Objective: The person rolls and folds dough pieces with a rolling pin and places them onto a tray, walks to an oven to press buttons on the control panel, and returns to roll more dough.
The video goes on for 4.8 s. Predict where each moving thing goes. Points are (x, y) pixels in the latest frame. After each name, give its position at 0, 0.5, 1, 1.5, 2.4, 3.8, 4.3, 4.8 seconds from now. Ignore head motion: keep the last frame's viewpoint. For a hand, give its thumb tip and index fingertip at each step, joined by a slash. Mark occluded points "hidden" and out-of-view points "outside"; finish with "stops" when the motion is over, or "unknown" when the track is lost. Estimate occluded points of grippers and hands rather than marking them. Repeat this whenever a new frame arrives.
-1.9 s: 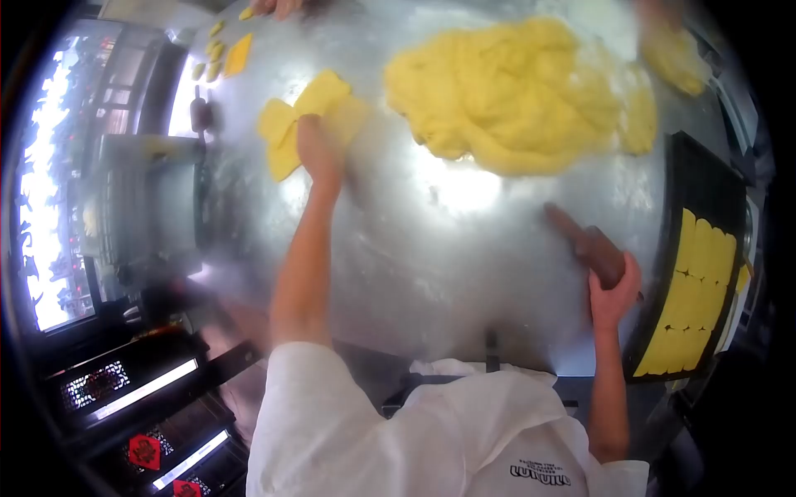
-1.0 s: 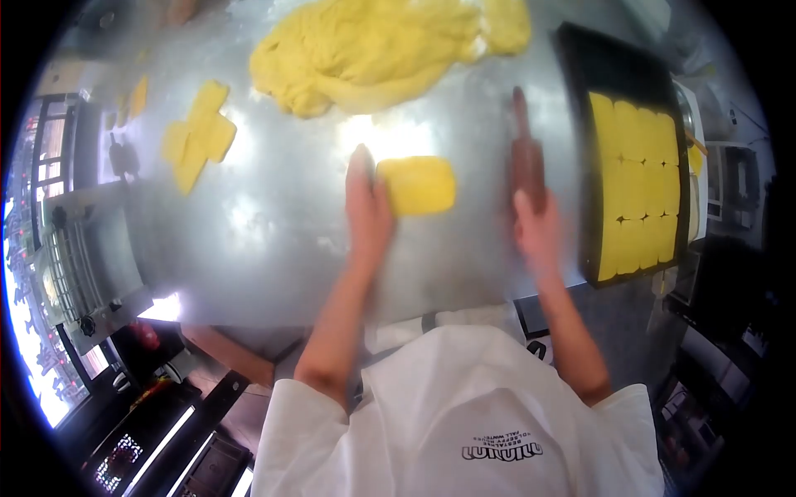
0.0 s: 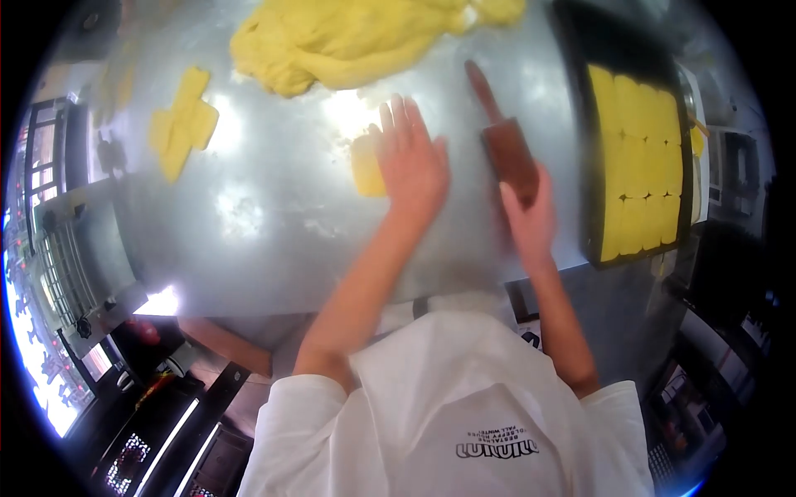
wooden rolling pin: (511, 158) (474, 149) (408, 171) (531, 128) (528, 138) (525, 156) (547, 132) (543, 134)
flat rectangular yellow dough piece: (388, 163) (389, 164) (387, 156) (398, 163) (450, 214) (444, 218) (444, 218) (440, 210)
left hand: (451, 141)/(409, 105) (348, 143)/(328, 119) (336, 159)/(330, 179) (373, 154)/(356, 152) (416, 187)/(404, 163) outside (478, 146)/(470, 96) (492, 224)/(483, 173)
right hand: (504, 187)/(536, 161) (482, 181)/(501, 140) (427, 188)/(435, 138) (547, 149)/(557, 138) (536, 168)/(553, 147) (524, 182)/(557, 149) (542, 155)/(573, 143) (541, 161)/(571, 142)

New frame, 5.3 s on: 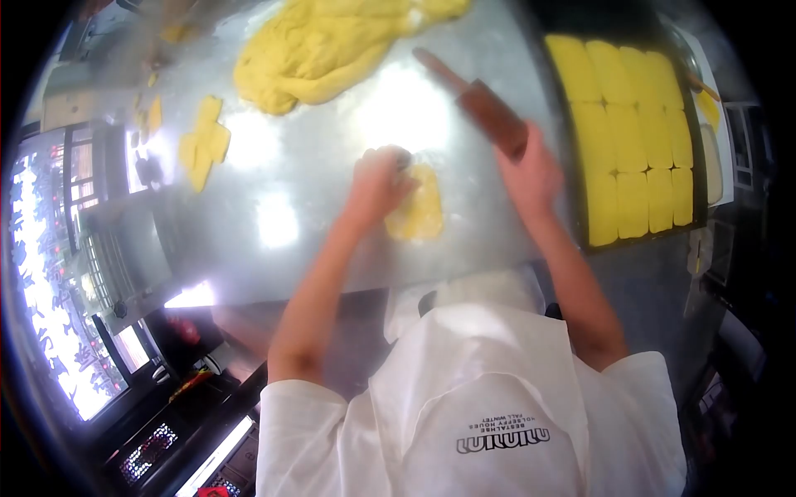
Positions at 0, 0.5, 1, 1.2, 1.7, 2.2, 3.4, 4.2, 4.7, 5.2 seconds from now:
wooden rolling pin: (493, 117) (491, 118) (494, 117) (494, 116) (494, 117) (475, 153) (395, 166) (414, 200) (510, 139) (503, 149)
flat rectangular yellow dough piece: (414, 203) (409, 198) (405, 188) (408, 184) (405, 184) (393, 187) (395, 189) (395, 189) (415, 199) (397, 186)
left hand: (407, 178)/(406, 154) (397, 199)/(390, 188) (419, 237)/(414, 180) (428, 229)/(421, 174) (420, 226)/(418, 178) (383, 196)/(358, 163) (345, 167)/(340, 186) (356, 189)/(352, 201) (407, 174)/(398, 163) (395, 221)/(396, 198)
right hand: (501, 148)/(527, 121) (499, 150)/(527, 122) (495, 149)/(524, 122) (495, 149)/(525, 122) (495, 147)/(524, 120) (464, 185)/(488, 163) (408, 168)/(414, 131) (430, 204)/(445, 155) (509, 164)/(536, 154) (494, 178)/(523, 161)

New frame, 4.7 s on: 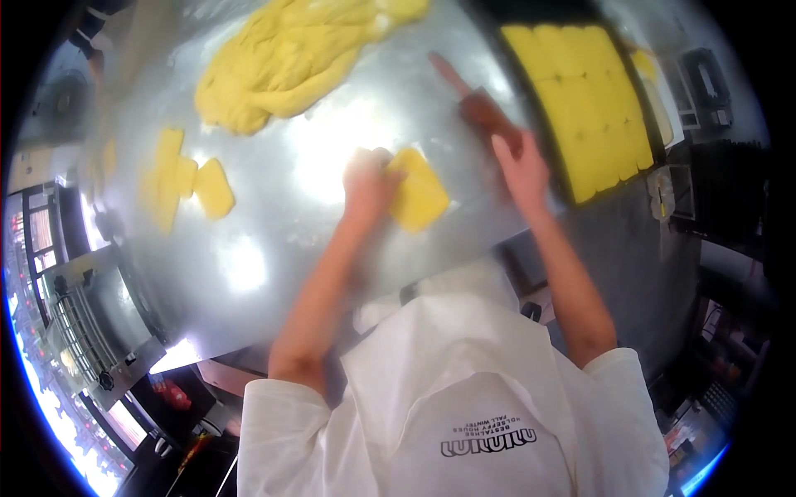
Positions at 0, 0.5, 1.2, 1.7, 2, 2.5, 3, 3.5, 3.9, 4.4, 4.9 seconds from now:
wooden rolling pin: (489, 121) (484, 131) (469, 155) (453, 138) (395, 156) (444, 130) (473, 103) stops
flat rectangular yellow dough piece: (415, 189) (401, 176) (390, 177) (396, 179) (396, 183) (396, 183) (411, 191) (453, 109) (532, 16) (509, 2) (508, 6)
left hand: (399, 170)/(388, 160) (401, 214)/(400, 189) (387, 165)/(354, 137) (379, 163)/(351, 135) (350, 152)/(338, 172) (357, 138)/(346, 144) (407, 179)/(400, 168) (447, 92)/(437, 87) outside outside outside
right hand: (495, 141)/(514, 129) (484, 156)/(504, 138) (472, 180)/(493, 152) (465, 168)/(478, 128) (419, 170)/(419, 126) (453, 149)/(468, 122) (457, 180)/(460, 138) (476, 143)/(470, 139) (547, 42)/(541, 43) (526, 15)/(527, 22) (526, 15)/(533, 26)

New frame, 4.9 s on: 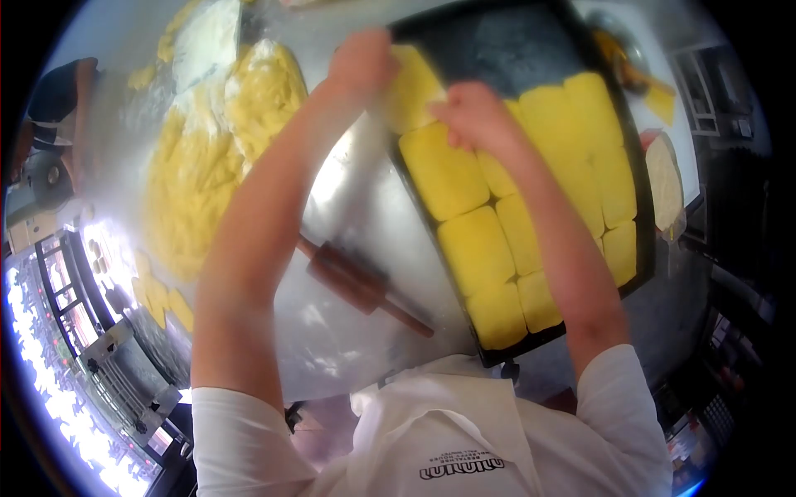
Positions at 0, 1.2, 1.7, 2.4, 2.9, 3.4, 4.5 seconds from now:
flat rectangular yellow dough piece: (412, 88) (400, 95) (397, 96) (413, 86) (405, 88) (398, 78) (406, 79)
left hand: (392, 60)/(380, 49) (419, 151)/(394, 123) (417, 153)/(396, 123) (414, 100)/(381, 63) (374, 109)/(376, 80) (397, 157)/(389, 121) (444, 117)/(414, 72)
right hand: (436, 105)/(452, 120) (374, 64)/(370, 53) (361, 61)/(365, 54) (403, 52)/(393, 41) (436, 57)/(427, 52) (408, 118)/(406, 112) (453, 84)/(450, 65)

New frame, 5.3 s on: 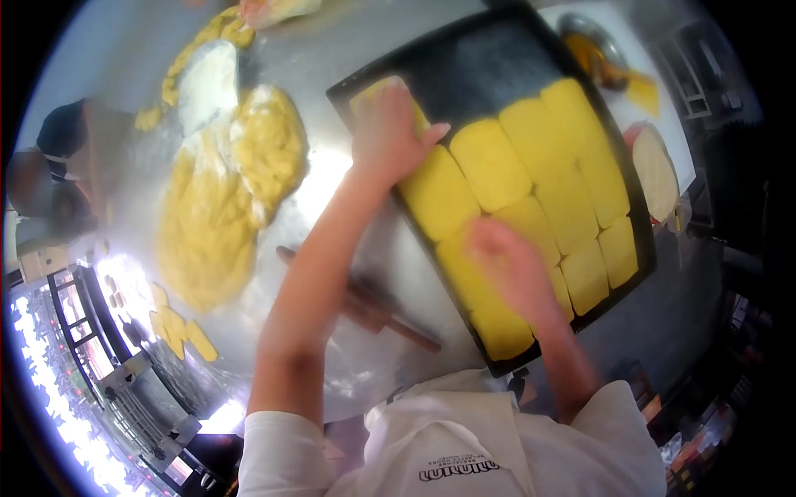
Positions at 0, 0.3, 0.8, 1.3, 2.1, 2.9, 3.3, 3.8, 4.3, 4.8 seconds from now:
left hand: (438, 128)/(402, 89) (427, 119)/(401, 85) (428, 109)/(401, 78) (437, 168)/(427, 128) (405, 410)/(412, 402) (572, 406)/(583, 389) (702, 332)/(709, 307) (687, 266)/(683, 255) (711, 293)/(707, 286) (719, 275)/(718, 274)
right hand: (474, 253)/(470, 228) (474, 295)/(472, 272) (482, 311)/(481, 287) (476, 337)/(471, 318) (520, 369)/(526, 366) (549, 361)/(543, 360) (666, 293)/(652, 294) (708, 285)/(699, 277) (641, 361)/(640, 360) (705, 355)/(703, 354)

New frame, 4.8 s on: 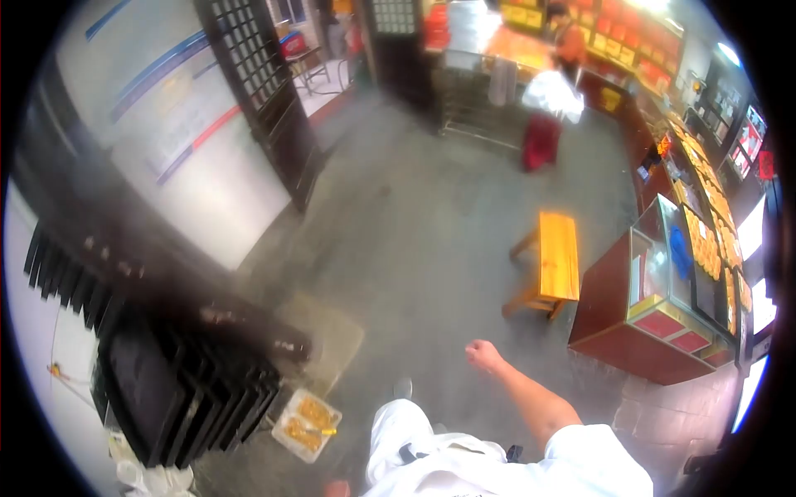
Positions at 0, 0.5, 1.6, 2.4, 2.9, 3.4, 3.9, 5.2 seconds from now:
left hand: (349, 479)/(350, 484) (344, 260)/(344, 266) (348, 104)/(347, 108) (332, 97)/(333, 98) (294, 89)/(294, 91) (284, 82)/(285, 85) (276, 84)/(278, 84) (220, 94)/(225, 92)
right hand: (467, 352)/(468, 356) (491, 306)/(488, 308) (427, 123)/(429, 124) (355, 57)/(356, 57) (350, 78)/(352, 79) (321, 75)/(323, 76) (268, 68)/(269, 70) (216, 92)/(217, 93)

